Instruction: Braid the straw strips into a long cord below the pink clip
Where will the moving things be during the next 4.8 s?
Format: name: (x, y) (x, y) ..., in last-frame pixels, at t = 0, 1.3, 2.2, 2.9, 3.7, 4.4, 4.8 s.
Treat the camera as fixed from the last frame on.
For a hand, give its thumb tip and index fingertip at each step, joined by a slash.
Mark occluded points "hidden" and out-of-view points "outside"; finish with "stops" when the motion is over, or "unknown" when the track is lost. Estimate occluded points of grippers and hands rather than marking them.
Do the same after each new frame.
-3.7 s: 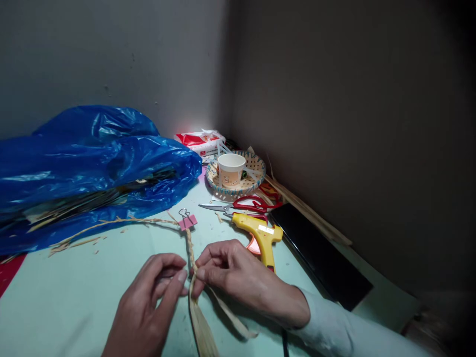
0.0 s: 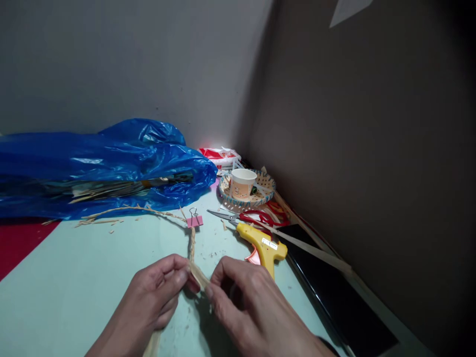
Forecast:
braided straw cord: (191, 256) (195, 262) (191, 268) (191, 267) (187, 269) (190, 267) (191, 266)
flat straw strip: (199, 278) (203, 281) (212, 290) hidden hidden hidden hidden
left hand: (197, 264)/(194, 284) (201, 269)/(194, 280) (194, 270)/(187, 281) (197, 280)/(191, 292) (200, 275)/(197, 278) (179, 281)/(180, 303) (185, 272)/(175, 300)
right hand: (209, 287)/(216, 303) (206, 290)/(211, 301) (223, 298)/(211, 288) (201, 324)/(204, 339) (183, 281)/(187, 295) (190, 271)/(189, 311) (193, 270)/(188, 312)

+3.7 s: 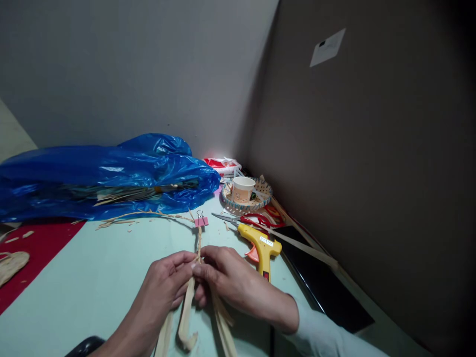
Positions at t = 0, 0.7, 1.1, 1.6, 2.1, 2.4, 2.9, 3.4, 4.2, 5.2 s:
left hand: (210, 262)/(206, 267) (192, 268)/(193, 287) (197, 261)/(189, 284) (198, 262)/(186, 283) (200, 291)/(202, 301) (204, 290)/(205, 306) (212, 264)/(207, 265) (211, 267)/(203, 282) (206, 270)/(195, 289) (211, 275)/(202, 286)
right hand: (196, 266)/(199, 279) (201, 260)/(200, 292) (203, 259)/(201, 291) (204, 260)/(203, 289) (201, 265)/(215, 288) (201, 263)/(201, 285) (206, 267)/(205, 285) (208, 273)/(209, 280) (203, 296)/(202, 300) (203, 271)/(201, 284)

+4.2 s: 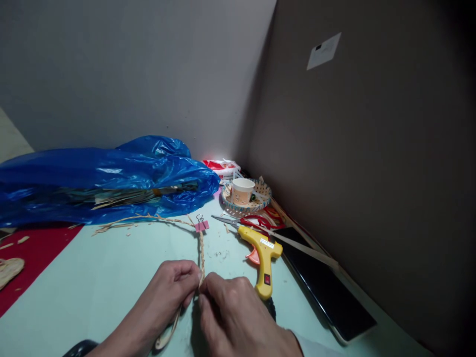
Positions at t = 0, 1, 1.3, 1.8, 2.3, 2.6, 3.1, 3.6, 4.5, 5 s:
right hand: (204, 300)/(203, 304) (204, 274)/(202, 288) (208, 274)/(208, 291) (208, 277)/(202, 295) (204, 277)/(199, 295) (205, 273)/(198, 299) (213, 282)/(216, 302) (207, 298)/(208, 311) (204, 276)/(204, 292) (207, 279)/(203, 295)

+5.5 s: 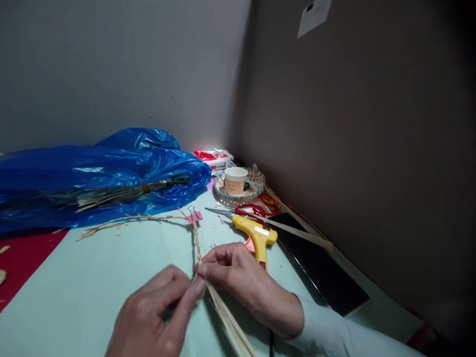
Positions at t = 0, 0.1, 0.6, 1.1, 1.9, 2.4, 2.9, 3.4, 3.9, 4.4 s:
right hand: (196, 271)/(196, 282) (196, 271)/(198, 287) (199, 279)/(195, 300) (206, 298)/(215, 312) (199, 278)/(194, 278) (194, 279)/(201, 302) (204, 283)/(208, 308) (190, 283)/(192, 307) (200, 283)/(201, 312) (216, 299)/(215, 312)

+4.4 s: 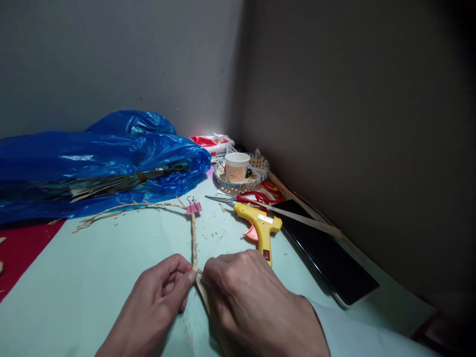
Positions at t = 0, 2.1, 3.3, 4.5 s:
right hand: (218, 288)/(217, 301) (195, 277)/(195, 295) (209, 278)/(219, 296) (197, 279)/(194, 285)

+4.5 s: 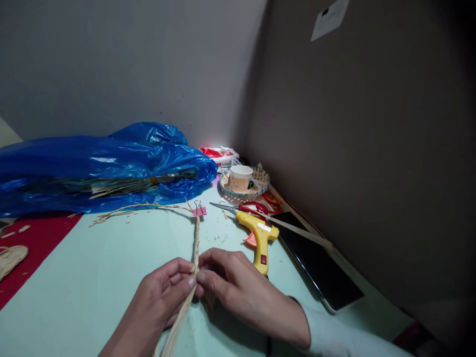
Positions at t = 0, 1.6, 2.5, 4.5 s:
left hand: (205, 271)/(198, 277) (197, 274)/(194, 281) (205, 282)/(197, 304) (193, 270)/(190, 281)
right hand: (203, 273)/(199, 279) (195, 275)/(197, 289) (203, 306)/(201, 307) (194, 283)/(195, 311)

